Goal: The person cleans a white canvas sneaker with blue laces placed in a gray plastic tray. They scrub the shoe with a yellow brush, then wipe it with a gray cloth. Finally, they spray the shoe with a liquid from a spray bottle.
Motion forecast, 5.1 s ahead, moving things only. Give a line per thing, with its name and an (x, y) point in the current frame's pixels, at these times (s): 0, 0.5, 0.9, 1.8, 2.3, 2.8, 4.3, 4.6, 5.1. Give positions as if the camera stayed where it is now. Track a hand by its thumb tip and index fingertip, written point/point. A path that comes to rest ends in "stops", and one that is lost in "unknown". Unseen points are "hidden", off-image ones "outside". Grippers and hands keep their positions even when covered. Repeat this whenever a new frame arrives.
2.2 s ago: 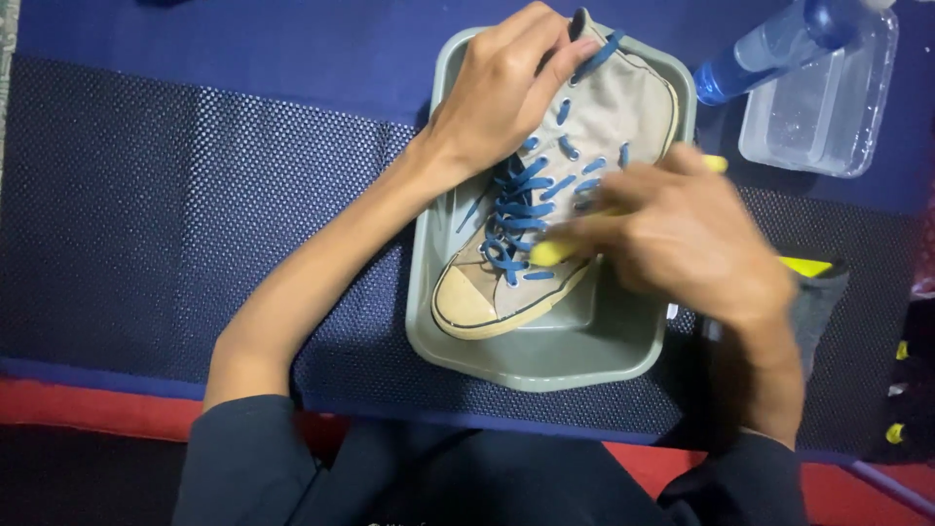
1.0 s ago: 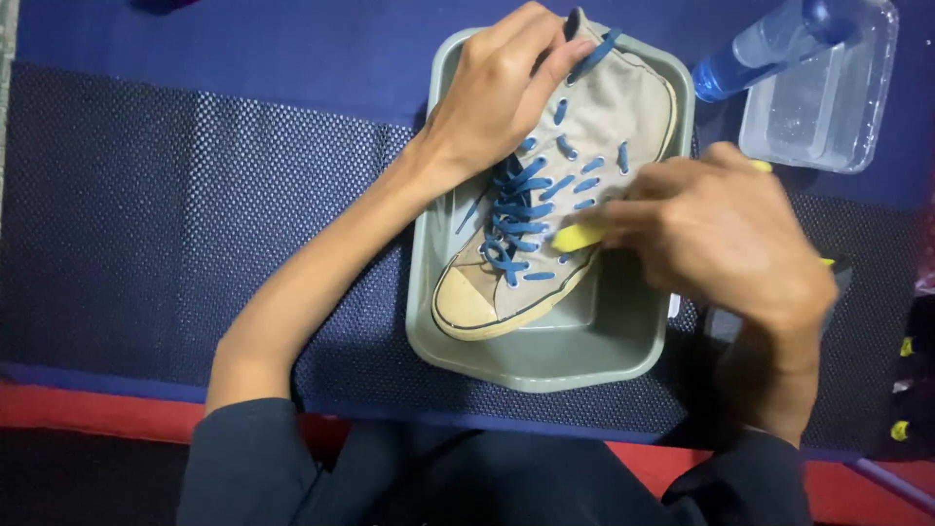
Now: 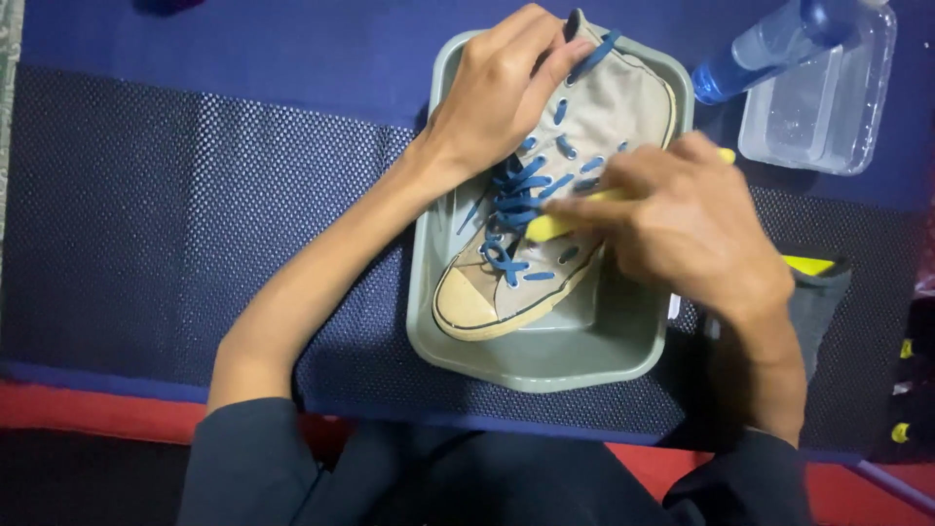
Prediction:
yellow scrub brush: (614, 196) (613, 201) (588, 229) (590, 225) (608, 230) (642, 213) (611, 235) (615, 225) (594, 226)
right hand: (610, 225)/(552, 210) (591, 241)/(543, 223) (594, 249)/(547, 238) (596, 252)/(535, 232) (601, 249)/(536, 235) (628, 233)/(579, 218) (610, 257)/(556, 238) (616, 262)/(568, 235) (582, 258)/(531, 237)

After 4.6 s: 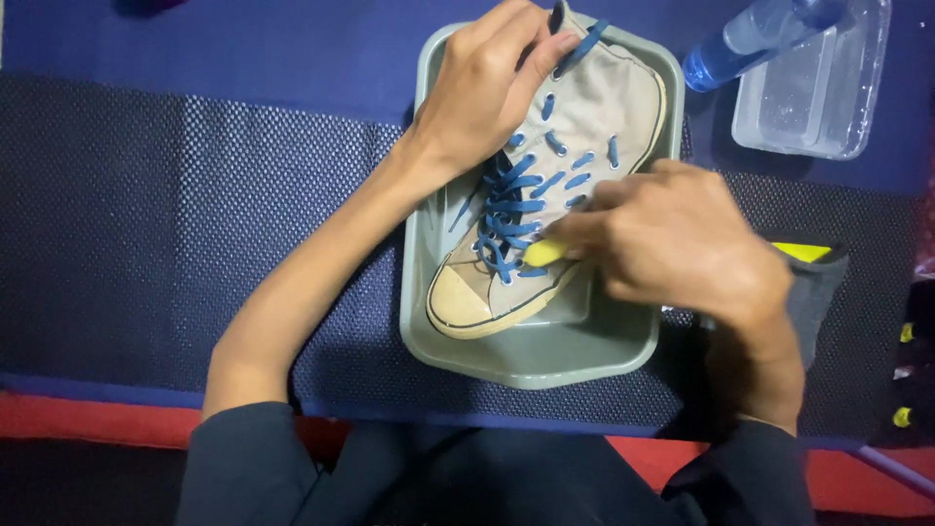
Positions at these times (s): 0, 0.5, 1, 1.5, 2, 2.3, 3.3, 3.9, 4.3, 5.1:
yellow scrub brush: (606, 221) (584, 223) (600, 234) (575, 229) (579, 227) (565, 236) (582, 238) (557, 244) (581, 249) (585, 274)
right hand: (608, 259)/(559, 233) (574, 255)/(522, 236) (595, 261)/(531, 238) (568, 257)/(513, 238) (570, 266)/(519, 241) (527, 296)/(502, 248) (558, 269)/(520, 243) (549, 279)/(499, 252) (547, 306)/(510, 251) (550, 310)/(517, 268)

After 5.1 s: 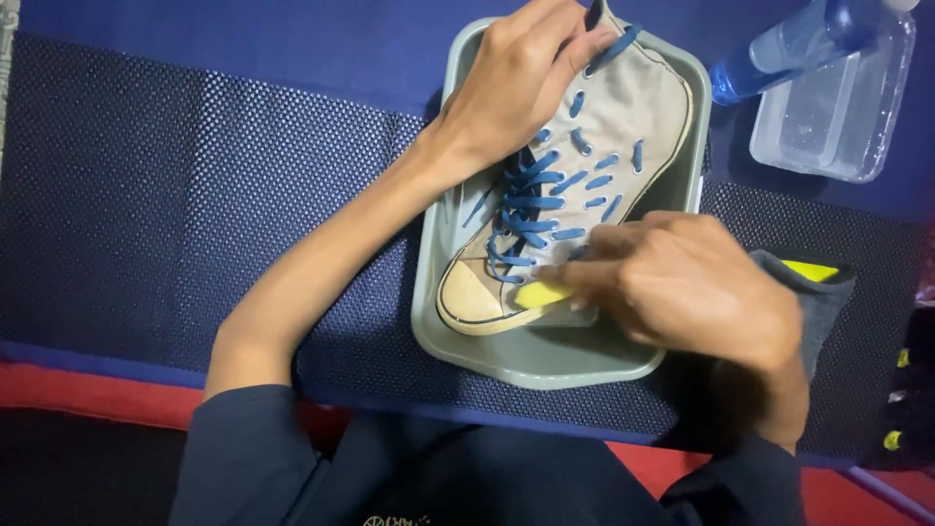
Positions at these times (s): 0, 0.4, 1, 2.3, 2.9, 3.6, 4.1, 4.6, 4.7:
yellow scrub brush: (602, 276) (582, 263) (589, 254) (614, 264) (603, 252) (818, 252) (755, 243) stops
gray and yellow cloth: (815, 302) (815, 302) (815, 302) (815, 302) (815, 302) (815, 302) (815, 302) outside outside
right hand: (564, 311)/(533, 266) (552, 292)/(520, 258) (551, 296)/(525, 252) (593, 293)/(545, 257) (608, 267)/(543, 248) (788, 257)/(783, 258) (805, 266)/(846, 250) outside outside

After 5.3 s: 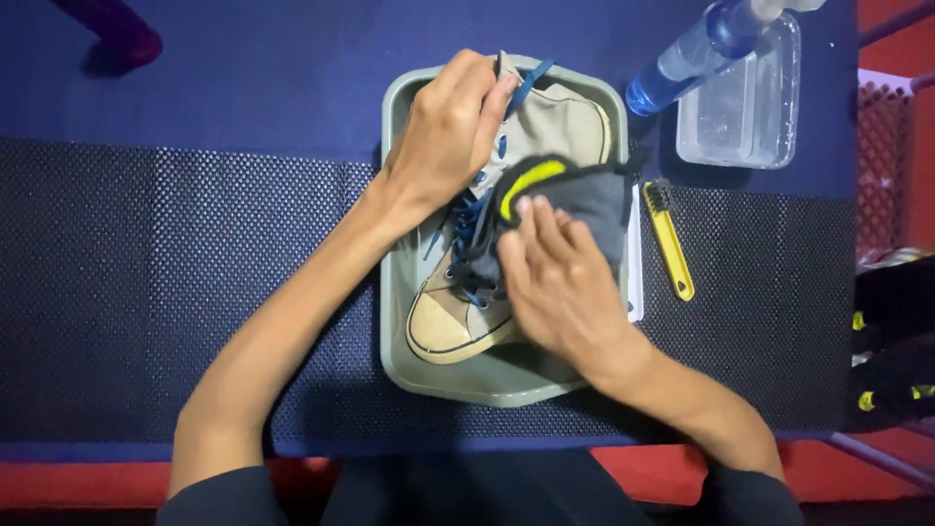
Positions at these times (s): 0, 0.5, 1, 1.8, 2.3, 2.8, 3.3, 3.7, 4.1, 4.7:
gray and yellow cloth: (562, 212) hidden (576, 230) (544, 256) (518, 186) (523, 177) (534, 209) (528, 203) (516, 191) (515, 176)
right hand: (521, 256)/(520, 256) (707, 171)/(745, 170) (563, 271)/(547, 248) (499, 292)/(514, 287) (539, 205)/(516, 201) (534, 201)/(520, 194) (491, 245)/(475, 237) (520, 221)/(505, 219) (516, 209)/(508, 199) (538, 188)/(513, 179)

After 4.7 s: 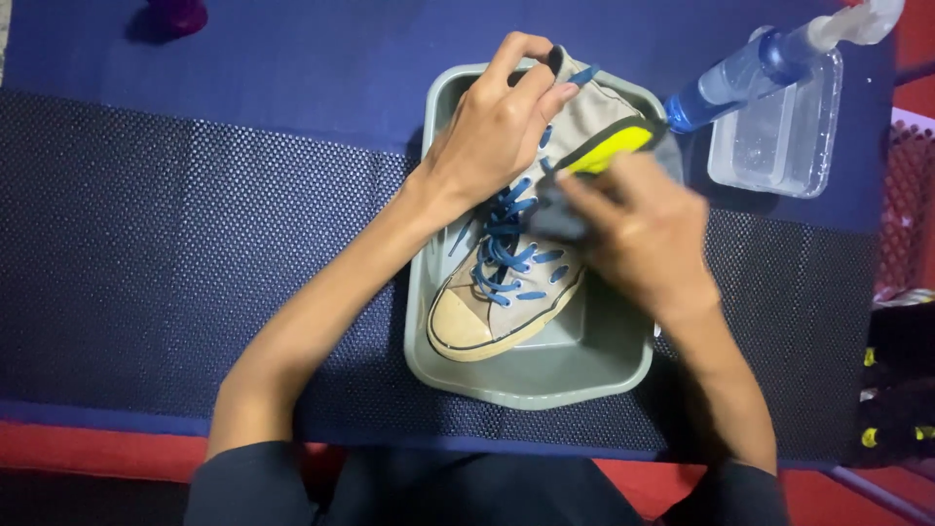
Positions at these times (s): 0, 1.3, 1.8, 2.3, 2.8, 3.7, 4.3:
gray and yellow cloth: (602, 175) (612, 167) (597, 144) (602, 150) (627, 168) (613, 202) (617, 211)
right hand: (579, 193)/(557, 182) (588, 203)/(563, 181) (572, 153)/(553, 152) (610, 176)/(572, 156) (614, 202)/(576, 189) (592, 241)/(567, 221) (534, 238)/(532, 220)

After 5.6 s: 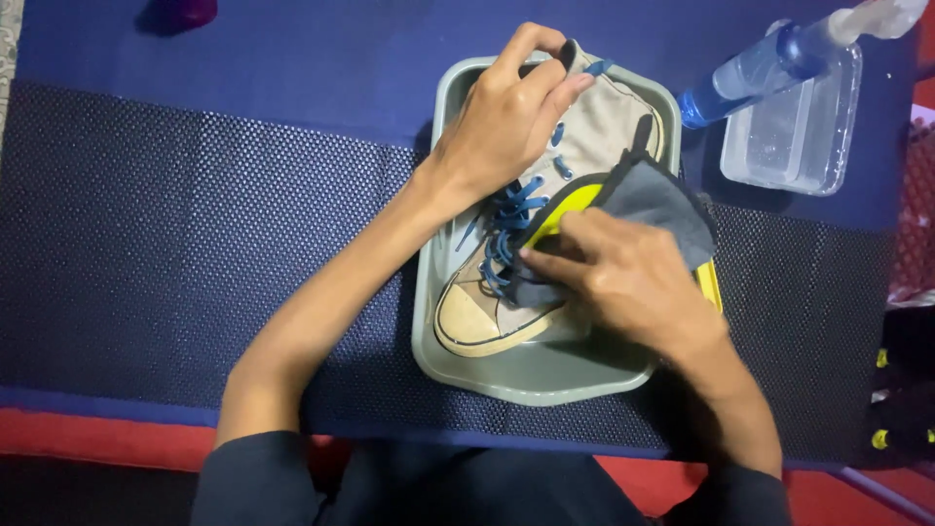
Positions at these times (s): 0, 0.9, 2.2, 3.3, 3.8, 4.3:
gray and yellow cloth: (625, 216) (611, 210) (651, 195) (590, 229) (598, 181) (688, 155)
right hand: (558, 262)/(536, 242) (554, 246)/(537, 229) (682, 196)/(666, 185) (569, 250)/(530, 246) (566, 212)/(537, 202) (693, 156)/(688, 124)

